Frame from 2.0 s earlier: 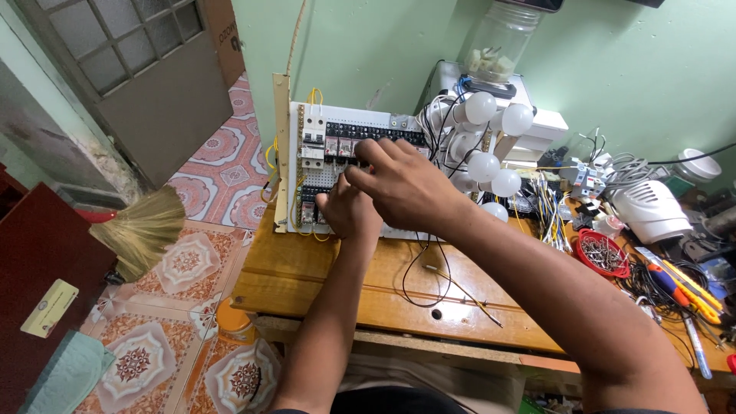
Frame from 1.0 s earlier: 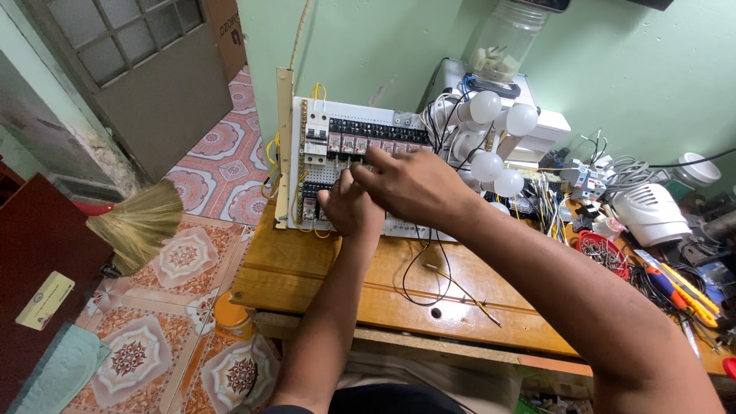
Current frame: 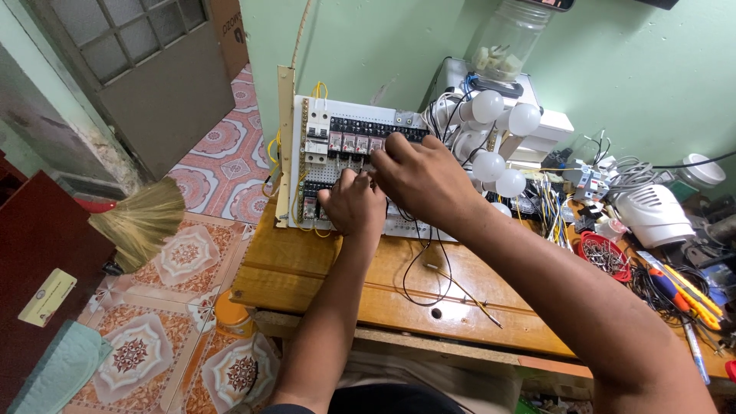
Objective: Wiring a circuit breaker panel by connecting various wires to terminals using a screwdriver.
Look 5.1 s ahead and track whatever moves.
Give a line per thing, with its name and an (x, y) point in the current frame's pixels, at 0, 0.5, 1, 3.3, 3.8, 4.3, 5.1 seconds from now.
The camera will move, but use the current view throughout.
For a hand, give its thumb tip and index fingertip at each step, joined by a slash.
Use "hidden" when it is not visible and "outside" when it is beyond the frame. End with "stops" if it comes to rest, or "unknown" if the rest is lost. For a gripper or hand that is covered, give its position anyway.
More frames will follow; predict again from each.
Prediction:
orange and blue screwdriver: (371, 169) (437, 175) (551, 302) (652, 292) (657, 306) (639, 335) (720, 317)
short black jumper wire: hidden hidden hidden hidden hidden (617, 317) (679, 313)
right hand: (388, 172)/(383, 169) (446, 187)/(446, 177) (566, 307)/(576, 295) (640, 298)/(636, 286) (636, 301)/(635, 291) (619, 329)/(617, 318) (683, 289)/(676, 294)

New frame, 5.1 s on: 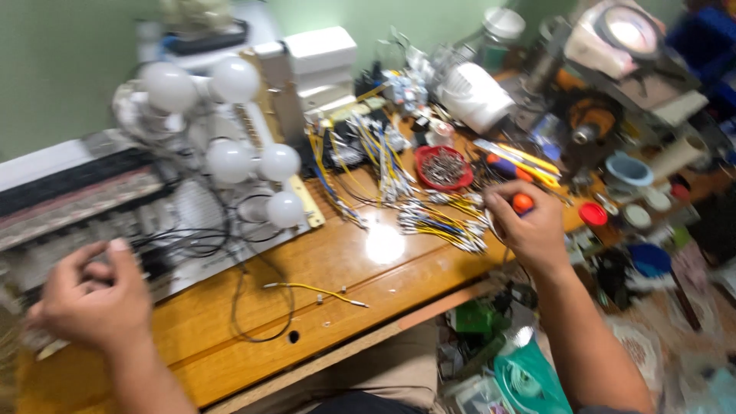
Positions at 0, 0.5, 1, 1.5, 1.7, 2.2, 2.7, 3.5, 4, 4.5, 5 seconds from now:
orange and blue screwdriver: (523, 207) (353, 336) (317, 332) (319, 320) (320, 321) (331, 311) (338, 327) (341, 329) (340, 333) stops
short black jumper wire: (491, 219) (296, 355) (256, 355) (247, 345) (249, 345) (155, 327) (80, 277) hidden hidden hidden hidden
left hand: (112, 245)/(100, 247) (292, 377)/(291, 340) (251, 371)/(241, 355) (226, 351)/(232, 342) (237, 353)/(244, 345) (176, 307)/(171, 307) (82, 261)/(77, 263) (96, 254)/(95, 260) (104, 253)/(104, 259) (105, 247)/(106, 259) (105, 249)/(110, 255)
right hand: (487, 192)/(484, 200) (309, 355)/(306, 344) (277, 337)/(276, 328) (281, 320)/(282, 310) (278, 325)/(281, 309) (296, 305)/(293, 295) (309, 287)/(299, 279) (313, 293)/(306, 281) (311, 296)/(304, 283) stops

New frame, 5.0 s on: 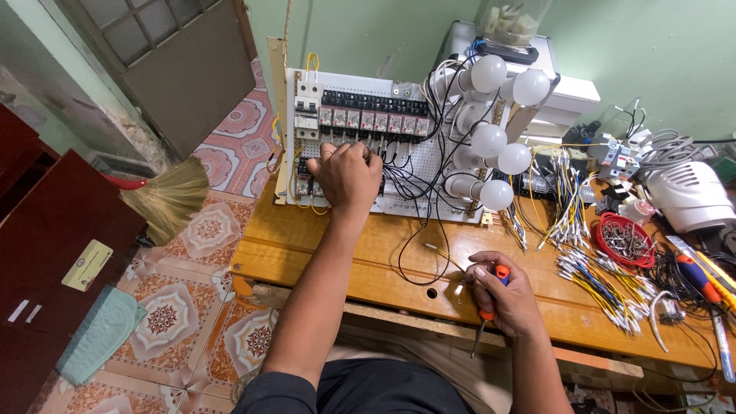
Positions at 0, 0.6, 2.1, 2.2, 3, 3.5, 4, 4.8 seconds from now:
orange and blue screwdriver: (488, 312) (486, 312) (424, 188) (415, 169) (390, 148) (382, 144) (375, 140) hidden
right hand: (476, 271)/(472, 259) (476, 271)/(472, 258) (415, 194)/(425, 185) (405, 177)/(409, 172) (380, 151)/(382, 150) (382, 162)/(371, 159) (381, 150)/(375, 144) (374, 151)/(371, 145)

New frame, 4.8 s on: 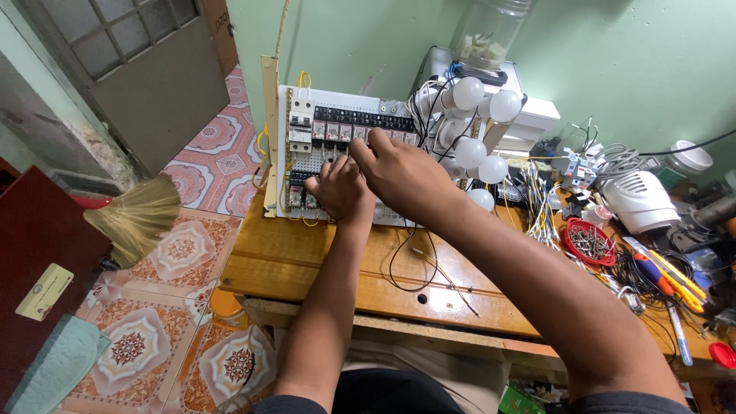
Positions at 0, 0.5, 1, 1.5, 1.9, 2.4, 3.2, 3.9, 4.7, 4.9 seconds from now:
orange and blue screwdriver: hidden hidden (363, 162) (363, 160) (363, 157) (426, 153) (407, 174) (395, 180) (424, 201) (386, 157)
left hand: (360, 167)/(357, 171) (356, 166)/(358, 171) (360, 166)/(357, 169) (361, 165)/(358, 170) (358, 163)/(360, 180) (353, 182)/(356, 172) (336, 180)/(343, 180) (350, 163)/(349, 157) stops
right hand: (375, 164)/(372, 159) (368, 162)/(376, 161) (380, 168)/(386, 165) (362, 174)/(369, 165) (358, 163)/(368, 151) (465, 139)/(447, 139) (433, 185)/(426, 169) (400, 194)/(404, 176) (444, 165)/(429, 171) (367, 157)/(370, 138)

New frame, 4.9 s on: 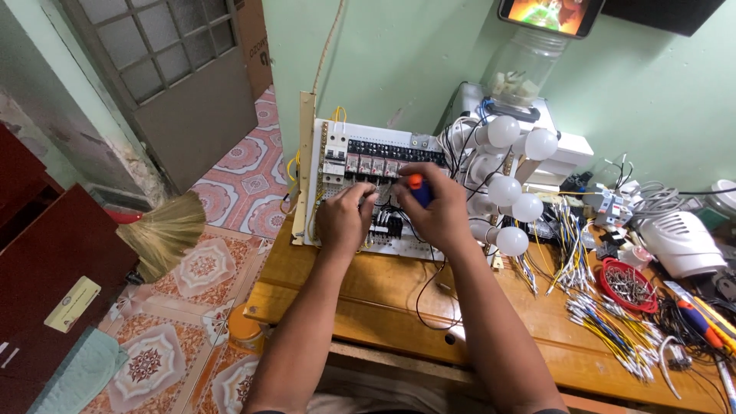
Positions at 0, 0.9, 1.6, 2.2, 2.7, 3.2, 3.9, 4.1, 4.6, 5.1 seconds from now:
orange and blue screwdriver: (419, 192) (426, 206) (423, 206) (427, 205) (426, 207) (424, 208) (425, 208) (424, 207) (419, 211) (418, 212)
short black jumper wire: (368, 197) (390, 206) (393, 206) (394, 203) (388, 208) hidden hidden hidden hidden hidden
left hand: (376, 194)/(375, 191) (387, 204)/(389, 201) (390, 206)/(392, 204) (387, 204)/(387, 201) (381, 203)/(378, 202) (374, 202)/(370, 203) (376, 202)/(373, 200) (377, 205)/(375, 197) (381, 203)/(379, 196) (380, 208)/(378, 202)
right hand: (399, 191)/(403, 173) (408, 202)/(413, 192) (405, 200)/(413, 191) (408, 199)/(415, 190) (408, 200)/(415, 191) (408, 199)/(413, 191) (408, 200)/(413, 192) (406, 200)/(412, 192) (402, 202)/(407, 194) (400, 205)/(406, 195)

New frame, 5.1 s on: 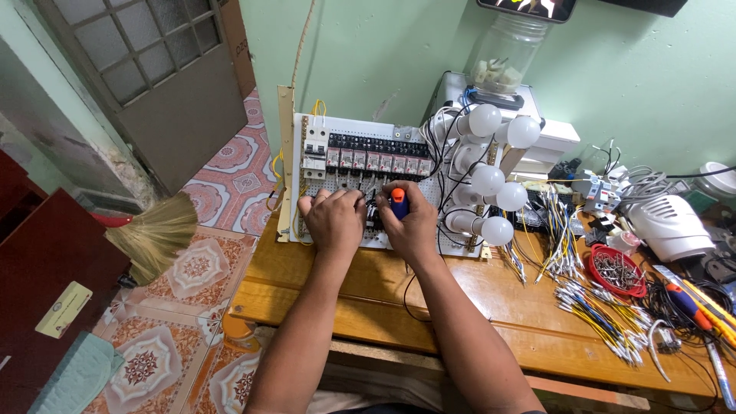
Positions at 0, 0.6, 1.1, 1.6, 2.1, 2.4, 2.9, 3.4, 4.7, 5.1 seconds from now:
orange and blue screwdriver: (399, 206) (398, 206) (395, 207) (391, 209) (392, 210) (403, 208) (392, 191) (370, 184) (357, 179) hidden
right hand: (381, 199)/(386, 188) (380, 198)/(387, 189) (377, 199)/(382, 191) (376, 201)/(380, 193) (375, 202)/(379, 194) (387, 195)/(384, 190) (405, 185)/(412, 172) (367, 194)/(377, 175) (358, 194)/(345, 186) (355, 196)/(346, 194)

